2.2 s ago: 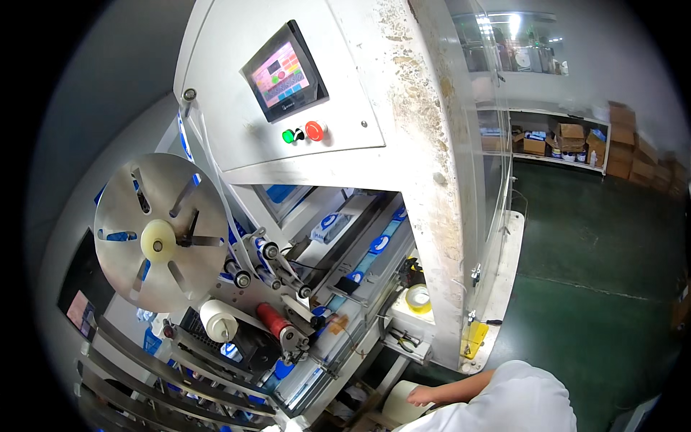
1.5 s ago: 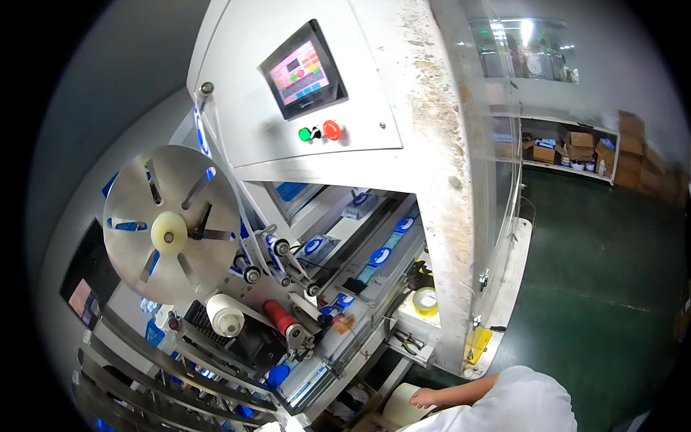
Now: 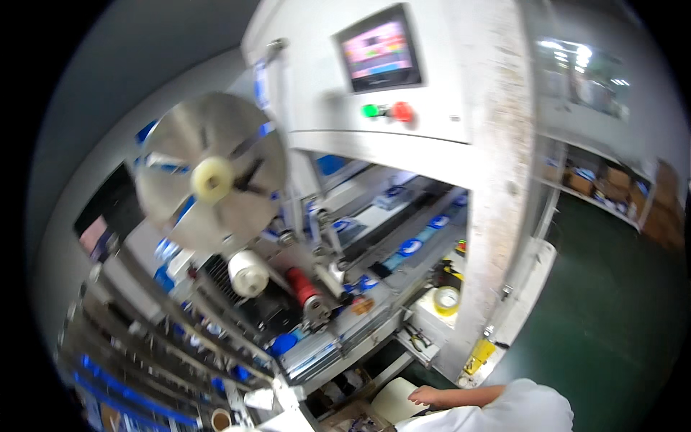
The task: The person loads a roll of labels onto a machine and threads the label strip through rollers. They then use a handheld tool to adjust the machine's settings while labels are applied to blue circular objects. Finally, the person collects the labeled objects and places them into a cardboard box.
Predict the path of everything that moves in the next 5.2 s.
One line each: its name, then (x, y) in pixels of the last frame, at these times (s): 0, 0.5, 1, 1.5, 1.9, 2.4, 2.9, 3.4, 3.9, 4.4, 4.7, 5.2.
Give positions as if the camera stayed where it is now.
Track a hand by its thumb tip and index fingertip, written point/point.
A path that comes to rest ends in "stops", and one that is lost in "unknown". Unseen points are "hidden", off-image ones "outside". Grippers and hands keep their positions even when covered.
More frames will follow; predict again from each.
slotted metal disc with cream hub and black lever: (213, 178) (213, 178) (213, 178) (213, 178) (213, 178) (215, 174) (210, 176) (213, 177) (218, 176) (235, 193) (138, 416) outside
left hand: outside outside outside outside outside (212, 279)/(190, 266) (192, 236)/(190, 242) (198, 237)/(194, 237) (198, 239)/(196, 240) (186, 281)/(190, 278) unknown
right hand: (406, 400)/(406, 402) (409, 396)/(409, 398) (403, 391)/(400, 392) (392, 372)/(388, 371) (338, 270)/(332, 260) (253, 186)/(254, 162) (245, 189)/(253, 163) (246, 188)/(249, 179) (225, 136)/(226, 109) (220, 143)/(215, 75) (114, 353)/(68, 298) (166, 316)/(153, 295)

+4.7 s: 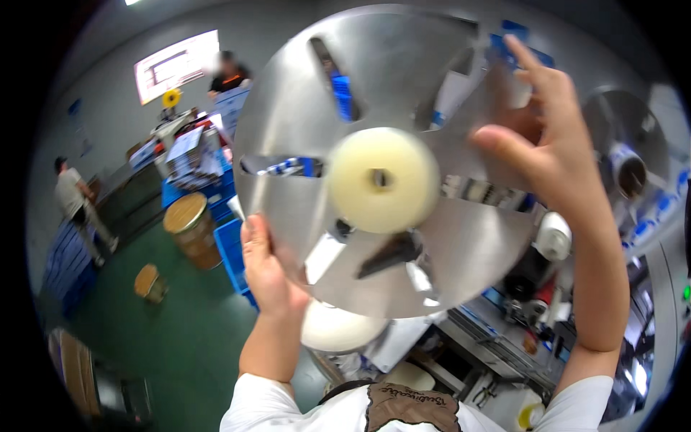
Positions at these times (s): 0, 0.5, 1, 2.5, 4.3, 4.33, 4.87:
slotted metal disc with cream hub and black lever: (382, 178) (235, 225) (264, 224) stops
large white label roll: (340, 327) (340, 327) (340, 327) hidden (379, 305) (406, 301) (633, 177)
nearly empty cardboard label core: (628, 173) (628, 173) (628, 173) (612, 152) hidden hidden hidden
strip of blue and white labels: (653, 219) (653, 219) (658, 201) (660, 204) (649, 222) stops
left hand: (250, 221)/(260, 210) (208, 236)/(219, 237) (204, 203)/(198, 204) (621, 195)/(616, 193) (318, 285)/(328, 278) (328, 282)/(337, 268) (585, 138)/(561, 107)
right hand: (490, 140)/(509, 51) (523, 187)/(533, 163) (604, 203)/(622, 206) (597, 215)/(605, 219) (423, 337)/(448, 310) (445, 342)/(473, 310) (650, 242)/(662, 215)

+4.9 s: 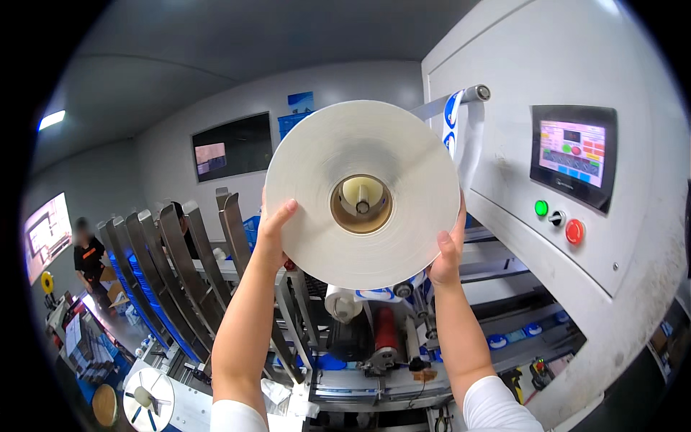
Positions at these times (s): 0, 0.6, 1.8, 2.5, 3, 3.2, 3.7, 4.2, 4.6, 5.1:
slotted metal disc with cream hub and black lever: (146, 397) (146, 397) (146, 397) (139, 389) (146, 402) (141, 385) (331, 234) (362, 208) (356, 200) (365, 199)
large white label roll: (362, 200) (368, 201) (374, 187) (378, 192) (367, 191) (345, 201) hidden hidden hidden hidden
strip of blue and white labels: (450, 130) (450, 130) (446, 211) (404, 262) (380, 289) stops
left hand: (293, 207)/(284, 184) (310, 205)/(295, 185) (347, 187)/(318, 120) (189, 388)/(161, 378) (134, 422)/(141, 429) (123, 417)/(116, 412) (250, 240)/(253, 240) (290, 224)/(287, 221) (348, 232)/(338, 178) (369, 210)/(367, 153)
right hand: (440, 234)/(454, 187) (422, 213)/(445, 181) (415, 268)/(433, 239) (384, 209)/(384, 171) (379, 215)/(382, 169) (361, 262)/(380, 208) (331, 265)/(356, 199) (359, 240)/(370, 185) (363, 225)/(369, 173) (403, 199)/(412, 185)

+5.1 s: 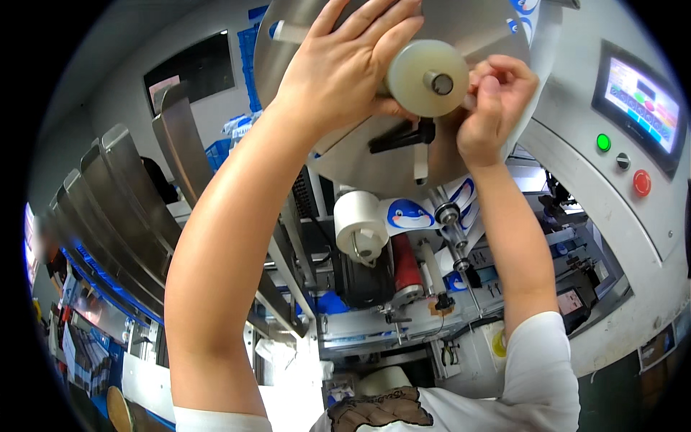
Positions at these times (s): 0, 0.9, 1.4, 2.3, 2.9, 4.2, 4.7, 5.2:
slotted metal disc with cream hub and black lever: (425, 78) (417, 78) (389, 116) (411, 131) stops
strip of blue and white labels: (410, 214) (410, 214) (410, 214) (431, 225) (401, 225) (417, 195) stops
left hand: (405, 103)/(419, 13) (393, 91)/(411, 15) unknown
right hand: (483, 90)/(495, 72) (395, 162)/(365, 156) (384, 193)/(372, 194) (425, 270)/(421, 260) (401, 256)/(410, 224) (427, 237)/(417, 203) (426, 242)/(415, 204) (423, 245)/(414, 206)

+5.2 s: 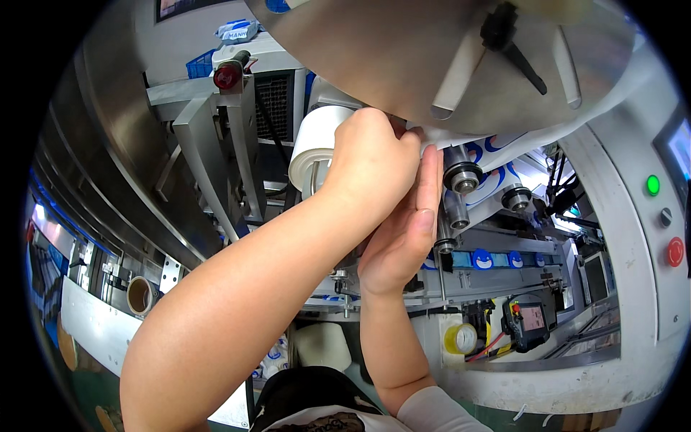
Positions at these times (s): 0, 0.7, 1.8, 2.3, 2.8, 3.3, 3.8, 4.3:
slotted metal disc with cream hub and black lever: (464, 43) (464, 43) (464, 43) (464, 43) outside outside outside outside
strip of blue and white labels: (437, 138) (439, 136) (448, 123) (484, 139) stops
left hand: (411, 132)/(402, 131) (408, 135)/(391, 133) (395, 147)/(394, 136) (394, 190)/(353, 106) outside (294, 10)/(321, 5) (333, 45)/(350, 18) (347, 51)/(363, 36)
right hand: (434, 212)/(427, 152) (408, 215)/(445, 158) (419, 283)/(456, 235) (427, 317)/(453, 288) (407, 356)/(416, 341) (404, 334)/(411, 321) (401, 307)/(402, 295) (397, 309)/(393, 301)

